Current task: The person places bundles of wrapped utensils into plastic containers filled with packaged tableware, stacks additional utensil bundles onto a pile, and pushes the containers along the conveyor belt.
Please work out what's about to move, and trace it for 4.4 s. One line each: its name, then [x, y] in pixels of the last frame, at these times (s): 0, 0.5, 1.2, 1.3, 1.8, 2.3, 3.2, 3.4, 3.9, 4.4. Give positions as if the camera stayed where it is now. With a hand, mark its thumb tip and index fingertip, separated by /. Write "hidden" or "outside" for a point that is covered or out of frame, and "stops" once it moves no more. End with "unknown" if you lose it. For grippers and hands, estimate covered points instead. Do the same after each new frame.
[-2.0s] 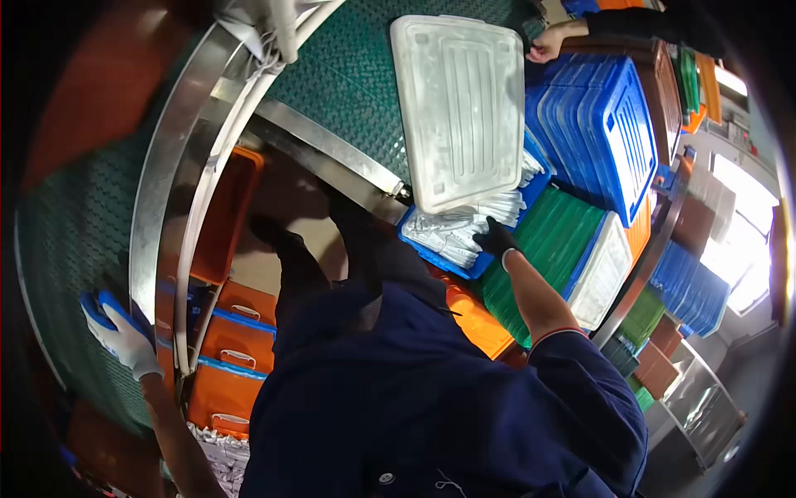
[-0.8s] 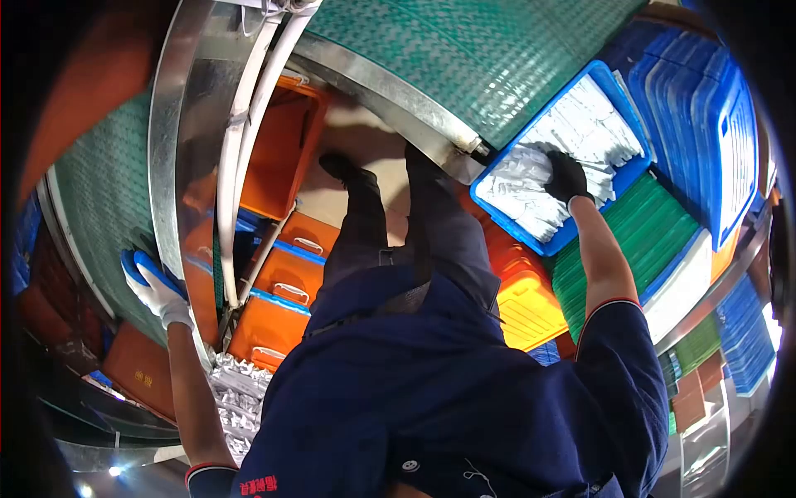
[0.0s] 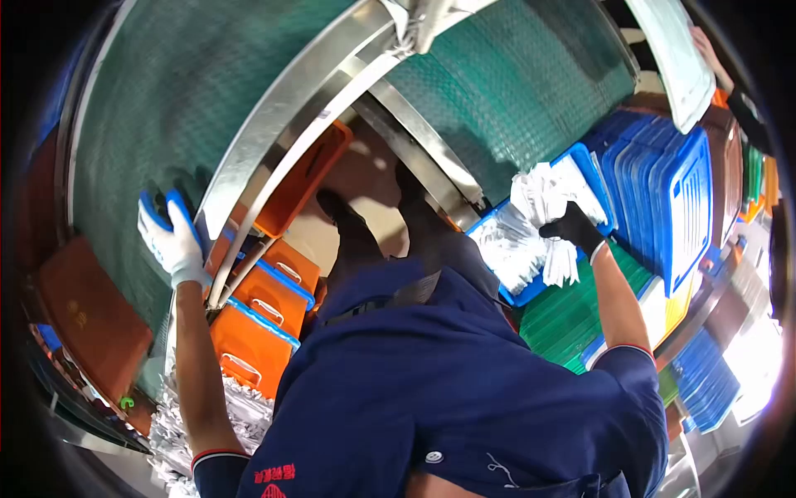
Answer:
bundle of wrapped utensils: [551, 222] hidden hidden hidden [53, 386] [53, 386] [53, 386] [53, 386] [53, 386] hidden
brown container of tableware: [93, 321] [93, 321] [93, 321] [93, 321] [61, 312] [66, 274] [95, 149] hidden hidden hidden
left hand: [170, 196]/[144, 193] [167, 206]/[127, 206] [175, 315]/[146, 298] [188, 359]/[162, 344] [91, 421]/[84, 432] [92, 424]/[79, 427] [148, 381]/[127, 369] [155, 373]/[131, 363] [158, 360]/[136, 351] [155, 359]/[139, 350]
right hand: [540, 232]/[545, 212] [119, 99]/outside unknown

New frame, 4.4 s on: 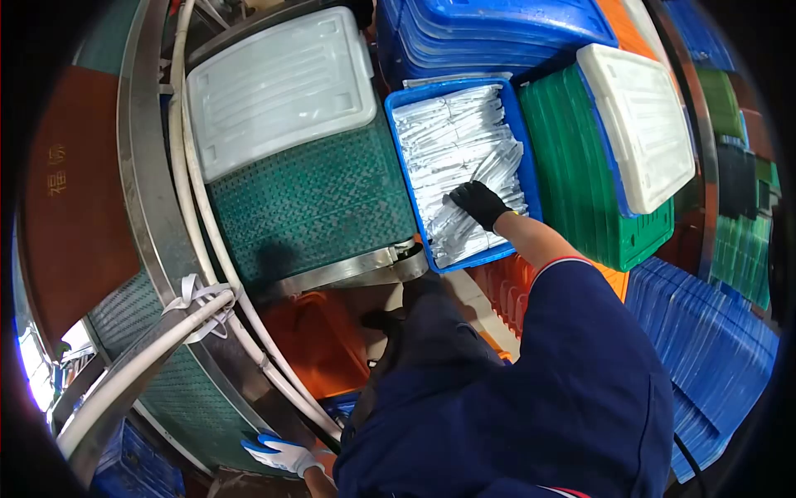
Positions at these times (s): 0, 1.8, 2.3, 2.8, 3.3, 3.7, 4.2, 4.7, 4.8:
bundle of wrapped utensils: [476, 202] outside outside outside outside outside outside hidden hidden
brown container of tableware: hidden [178, 484] [179, 489] outside [200, 487] outside [207, 496] stops
left hand: [258, 439]/[241, 443] outside outside outside outside outside [352, 492]/outside outside outside

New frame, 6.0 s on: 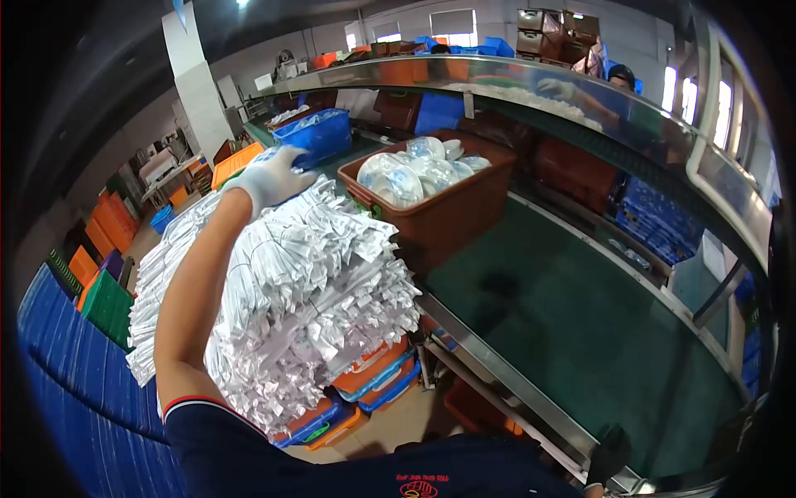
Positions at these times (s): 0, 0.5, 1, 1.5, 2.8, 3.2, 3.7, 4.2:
bundle of wrapped utensils: [298, 205] [331, 216] [341, 202] [394, 171] [680, 316] [680, 316] [680, 316] hidden
brown container of tableware: [429, 193] [429, 193] [429, 193] [429, 193] [662, 331] [667, 335] [646, 351] [533, 254]
left hand: [313, 179]/[304, 155] [309, 216]/[311, 199] [315, 226]/[334, 179] [380, 174]/[395, 143] [589, 311]/[612, 271] [608, 283]/[620, 244] [441, 187]/[457, 164] [252, 214]/[264, 193]
right hand: [615, 432]/[619, 432] [433, 321]/[448, 267] [352, 204]/[360, 195] [390, 190]/[407, 163] [703, 354]/[684, 360] [673, 392]/[667, 396] [638, 371]/[629, 380] [452, 249]/[465, 214]

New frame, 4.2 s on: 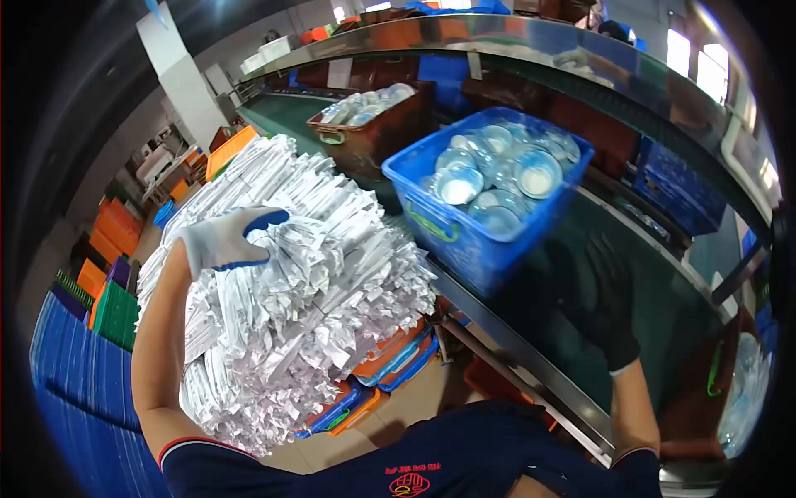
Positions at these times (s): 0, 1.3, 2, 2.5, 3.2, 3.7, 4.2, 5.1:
bundle of wrapped utensils: [274, 249] [440, 160] [641, 250] [641, 250] [641, 250] [641, 250] [641, 250] hidden
bundle of wrapped utensils: hidden hidden hidden hidden [249, 235] [270, 223] [340, 172] [559, 184]
blue container of tableware: [491, 193] [601, 259] [613, 254] [608, 257] [625, 304] [671, 317] stops
brown container of tableware: [371, 124] [371, 124] [371, 124] [371, 124] [371, 124] [506, 199] [519, 206] [522, 203]
left hand: [270, 258]/[282, 217] [405, 187]/[414, 154] [606, 355]/[630, 299] [552, 299]/[576, 251] [240, 244]/[245, 217] [253, 230]/[264, 198] [320, 180]/[324, 157] [488, 157]/[483, 153]
right hand: [570, 290]/[591, 248] [585, 343]/[605, 338] [679, 290]/[682, 274] [669, 310]/[670, 299] [608, 333]/[615, 315] [501, 256]/[518, 223] [546, 268]/[568, 262] [471, 221]/[479, 198]

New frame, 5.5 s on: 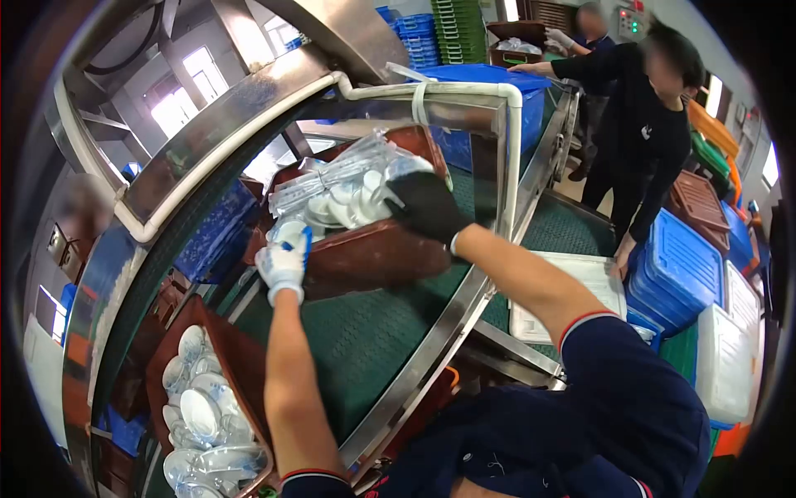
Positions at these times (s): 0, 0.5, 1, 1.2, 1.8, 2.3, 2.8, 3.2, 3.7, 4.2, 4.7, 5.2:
bundle of wrapped utensils: hidden hidden hidden hidden hidden hidden hidden hidden hidden [170, 388] [148, 438] [133, 490]
brown container of tableware: [211, 411] [211, 411] [208, 408] [203, 418] [187, 434] [196, 422] [206, 410] [206, 411] [185, 460] [177, 446] [148, 470] outside
left hand: [307, 239]/[287, 251] [325, 394]/[302, 367] outside outside unknown
right hand: [391, 205]/[389, 192] [349, 345]/[325, 334] [253, 459]/[229, 450] [235, 480]/[215, 470] outside [168, 466]/[177, 461] [202, 440]/[188, 424] [201, 437]/[202, 425] outside/[215, 494] outside outside/[173, 491] outside

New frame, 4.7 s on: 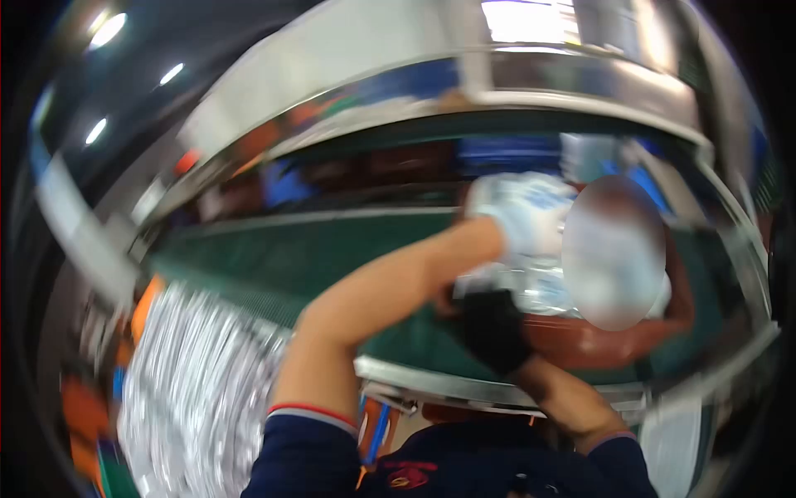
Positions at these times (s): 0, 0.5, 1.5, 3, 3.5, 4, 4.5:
bundle of wrapped utensils: [568, 245] [510, 261] [510, 261] hidden hidden hidden hidden
bundle of wrapped utensils: hidden hidden [205, 381] [278, 309] [492, 279] [530, 354] [524, 352]
brown container of tableware: [572, 274] [461, 336] [543, 449] [543, 449] [543, 449] hidden hidden
left hand: [578, 248]/[568, 218] [268, 364]/[248, 335] [210, 393]/[196, 370] [201, 393]/[183, 359] [207, 380]/[185, 361] stops
right hand: [456, 310]/[458, 291] [462, 313]/[462, 306] [266, 407]/[251, 391] [310, 330]/[293, 301] [479, 294]/[491, 274] [530, 346]/[534, 343] [525, 348]/[532, 341]

